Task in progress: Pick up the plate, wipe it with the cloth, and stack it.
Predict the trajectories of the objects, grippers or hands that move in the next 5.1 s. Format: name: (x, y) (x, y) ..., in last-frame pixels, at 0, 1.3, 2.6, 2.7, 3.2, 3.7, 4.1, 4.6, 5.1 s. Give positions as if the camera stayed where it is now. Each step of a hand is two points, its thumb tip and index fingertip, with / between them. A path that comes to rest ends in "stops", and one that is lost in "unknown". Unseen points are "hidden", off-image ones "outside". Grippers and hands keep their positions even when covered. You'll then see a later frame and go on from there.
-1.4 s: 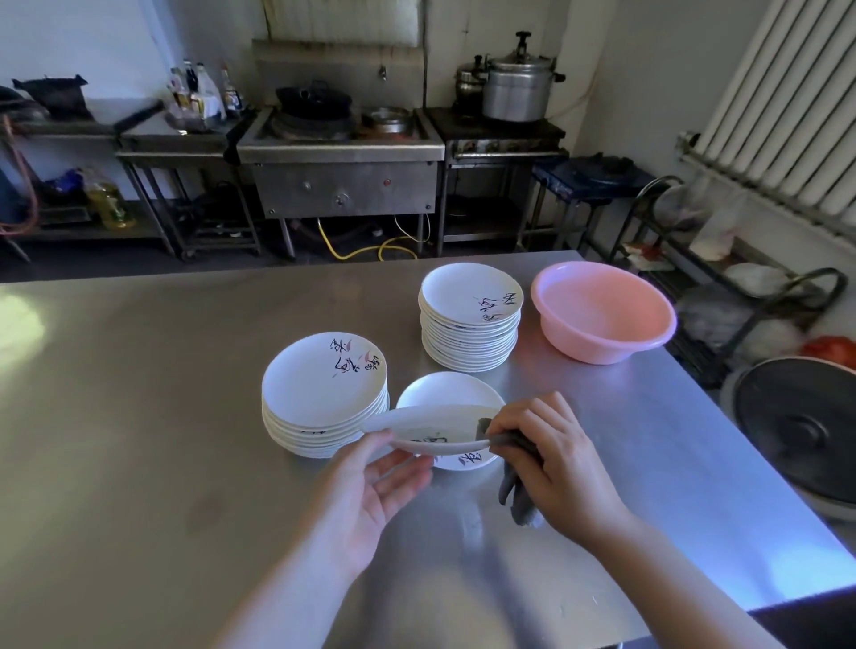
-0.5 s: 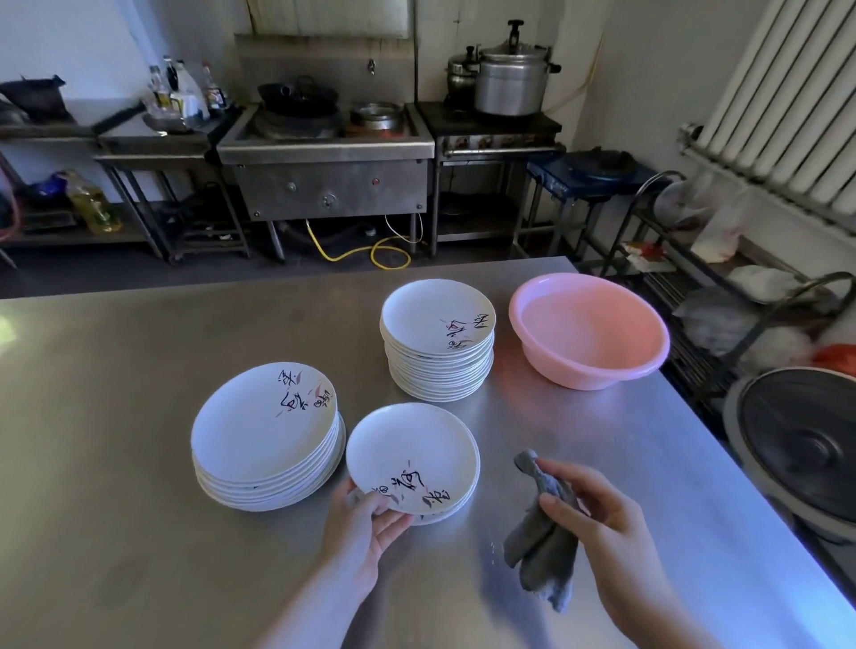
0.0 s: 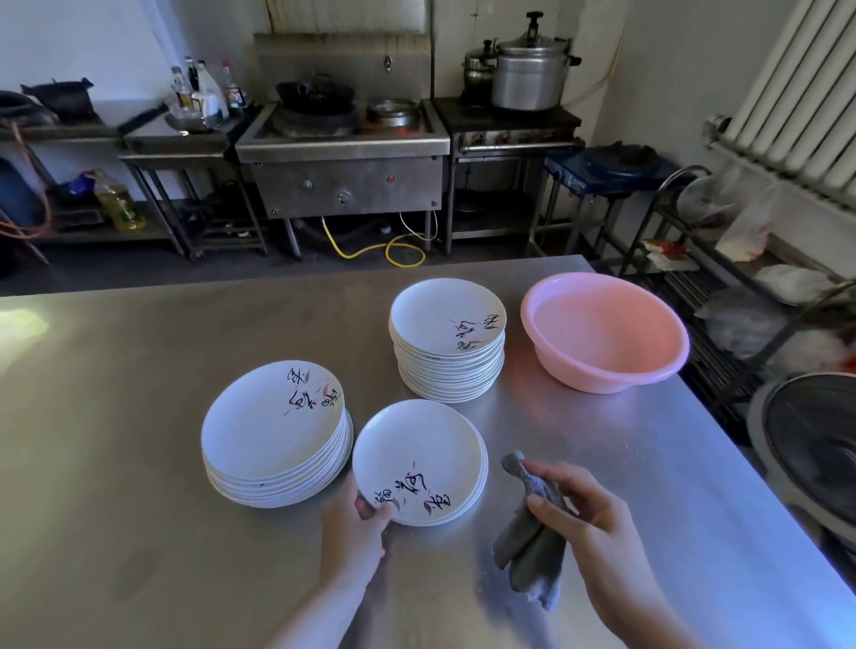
gray cloth: (532, 534) (555, 517) (336, 615) (311, 600) (334, 631) (297, 575) (333, 561) (349, 597) (353, 607)
white plate with calligraphy: (448, 316) (444, 321) outside outside outside (297, 647) (311, 637) (298, 647) (307, 637)
left hand: (391, 507)/(382, 491) (402, 343)/(387, 329) outside/(240, 599) outside/(243, 596) outside/(246, 596) outside/(301, 634) outside/(313, 602) outside/(301, 609) outside/(311, 619)
right hand: (528, 508)/(521, 472) (548, 494)/(550, 456) (351, 632)/(336, 626) (328, 620)/(310, 617) (361, 644)/(336, 642) (322, 606)/(300, 594) (354, 569)/(327, 561) (361, 603)/(346, 594) (376, 611)/(356, 612)

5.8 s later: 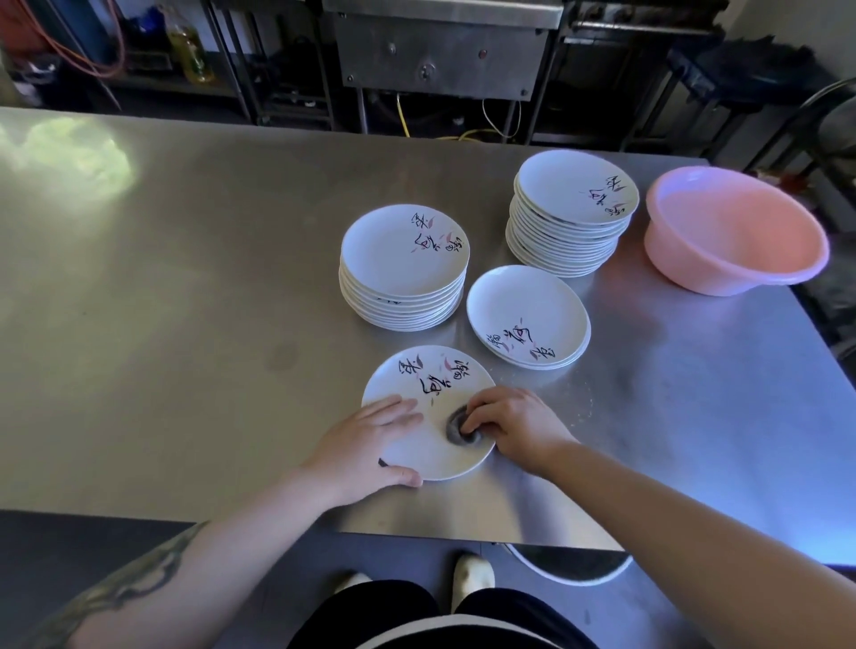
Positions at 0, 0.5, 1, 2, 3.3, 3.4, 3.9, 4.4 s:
gray cloth: (461, 426) (433, 457) (497, 375) (482, 318) (408, 272) (429, 295) (526, 315) (427, 319)
white plate with calligraphy: (429, 412) (429, 411) (438, 385) (418, 352) (431, 361) (429, 360) (412, 281) (434, 230)
left hand: (426, 476)/(425, 407) (440, 482)/(422, 414) (396, 374)/(413, 369) (337, 350)/(365, 334) (395, 323)/(420, 317) (396, 321)/(419, 311) (324, 274)/(347, 262) (361, 264)/(390, 256)
right hand: (485, 431)/(469, 435) (440, 478)/(441, 468) (471, 377)/(469, 375) (480, 329)/(466, 297) (432, 281)/(406, 264) (432, 281)/(406, 263) (516, 279)/(517, 254) (431, 334)/(420, 309)

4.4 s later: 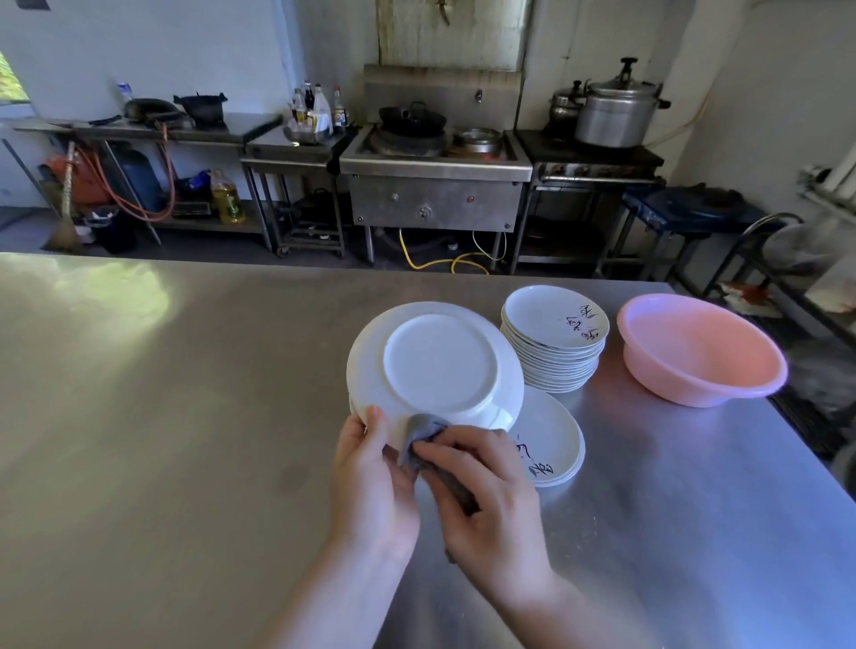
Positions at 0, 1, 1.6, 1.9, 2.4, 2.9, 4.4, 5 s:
gray cloth: (431, 448) (517, 413) (564, 488) (603, 476) (671, 472) (654, 477) (605, 400) (617, 403)
white plate with calligraphy: (435, 372) (444, 453) (489, 456) (515, 431) (529, 436) (526, 435) (523, 427) (523, 427)
left hand: (375, 401)/(399, 394) (407, 438)/(416, 456) (490, 454)/(491, 432) (487, 434)/(449, 426) (514, 466)/(483, 426) (512, 458)/(487, 416) (533, 327)/(511, 323) (511, 325)/(498, 309)
right hand: (434, 462)/(424, 440) (503, 380)/(493, 361) (541, 439)/(533, 437) (601, 434)/(591, 431) (649, 436)/(670, 417) (641, 451)/(661, 433) (605, 380)/(621, 369) (614, 379)/(633, 368)

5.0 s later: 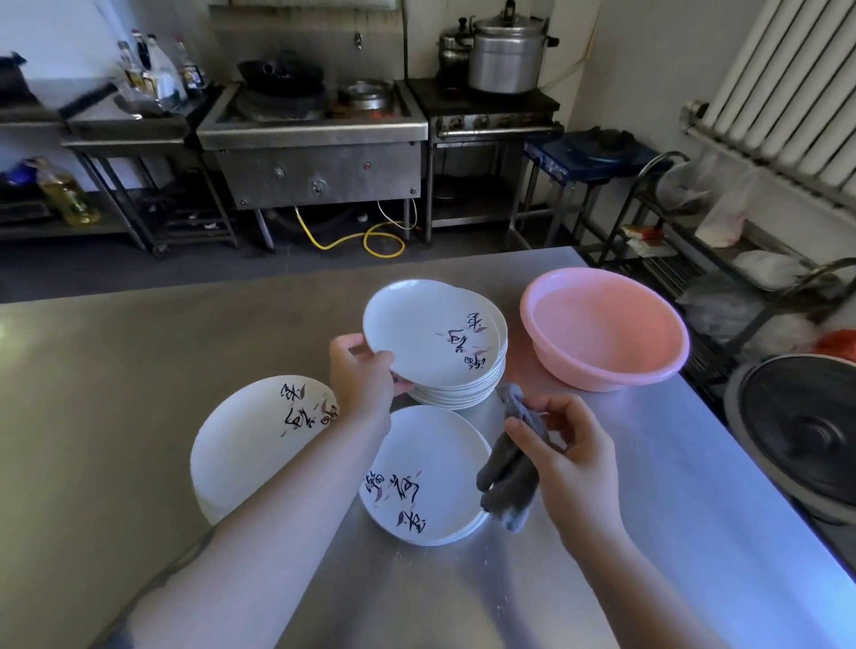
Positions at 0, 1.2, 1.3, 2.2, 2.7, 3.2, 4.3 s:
gray cloth: (512, 462) outside outside (351, 620) (352, 574) (363, 590) (367, 632)
white plate with calligraphy: (431, 333) outside outside outside outside outside outside
left hand: (387, 358)/(369, 339) outside/(241, 644) outside/(250, 630) outside/(264, 619) outside/(321, 628) outside/(324, 613) outside/(316, 627)
right hand: (508, 425)/(526, 413) outside/(375, 625) outside/(356, 633) (379, 630)/(351, 624) (383, 604)/(351, 593) (380, 611)/(366, 603) outside

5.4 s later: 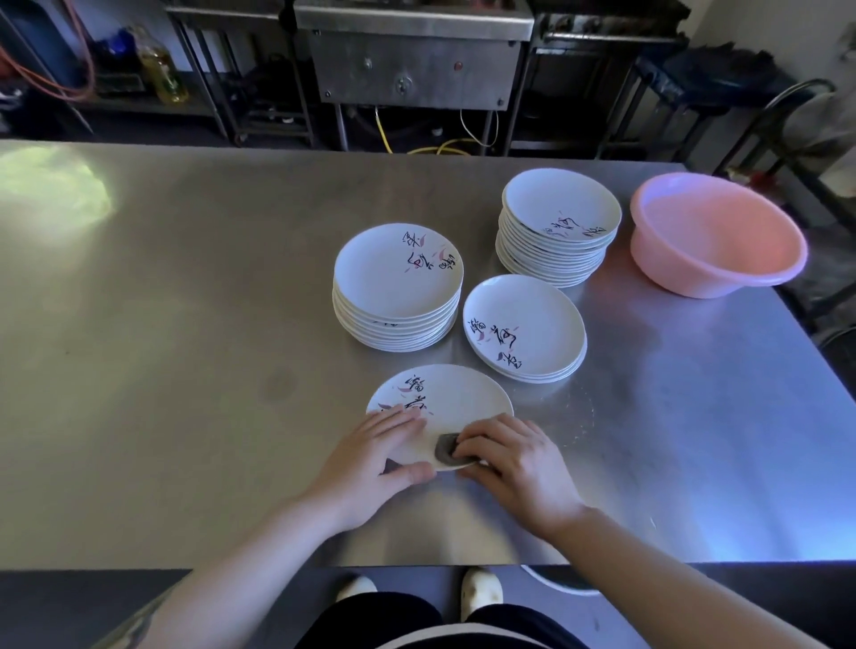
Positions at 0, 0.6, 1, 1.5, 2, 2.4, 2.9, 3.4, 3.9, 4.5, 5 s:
gray cloth: (452, 450) (539, 401) (547, 379) (424, 299) (517, 293) (474, 302) (520, 272) (483, 341) (507, 342) (515, 335) (588, 380)
white plate with calligraphy: (439, 416) (436, 362) (438, 360) (437, 350) (427, 314) (437, 351) (440, 328) (416, 262) (427, 274) (421, 362) (492, 352)
left hand: (436, 465)/(429, 410) (372, 377)/(378, 372) (346, 363)/(370, 352) (359, 327)/(388, 325) (357, 302)/(378, 309) (396, 315)/(416, 324) (392, 308)/(401, 314) (352, 281)/(366, 262) (344, 288)/(366, 268) (380, 318)/(366, 344) (482, 337)/(485, 318)
right hand: (459, 459)/(460, 454) (505, 336)/(500, 338) (547, 284)/(518, 304) (426, 316)/(413, 300) (491, 257)/(494, 239) (450, 259)/(436, 243) (492, 225)/(486, 208) (463, 326)/(463, 318) (497, 320)/(494, 314) (487, 305)/(480, 275) (565, 348)/(563, 354)

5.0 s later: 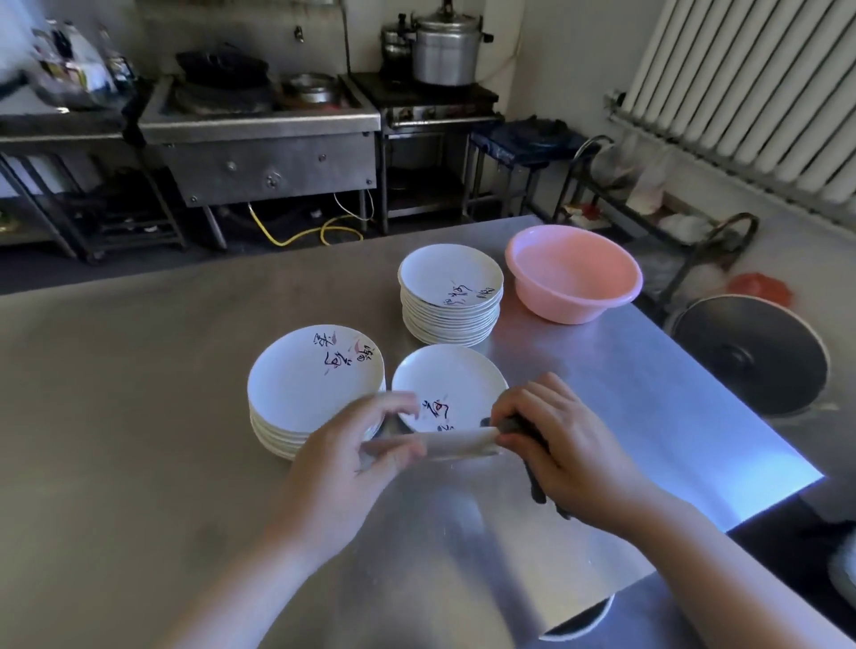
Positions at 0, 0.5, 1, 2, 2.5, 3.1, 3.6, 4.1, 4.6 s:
gray cloth: (527, 448) (552, 407) (561, 375) (550, 361) (556, 335) (567, 354) (508, 485) (464, 509) (359, 528)
white plate with calligraphy: (435, 443) (464, 395) (455, 384) stops
white plate with calligraphy: (451, 276) (451, 276) (451, 276) (451, 276) (453, 275) (458, 294) (409, 524) (394, 543) (403, 538)
left hand: (425, 439)/(421, 419) (441, 415)/(439, 405) (455, 411)/(438, 387) (464, 353)/(442, 337) (442, 296)/(424, 304) (430, 321)/(406, 303) (356, 562)/(334, 522) (374, 587)/(311, 531) (417, 615)/(319, 512)
right hand: (500, 424)/(499, 430) (532, 391)/(526, 393) (555, 363)/(550, 337) (541, 347)/(543, 317) (548, 322)/(554, 288) (561, 336)/(562, 308) (502, 466)/(500, 441) (453, 508)/(446, 480) (387, 563)/(364, 555)

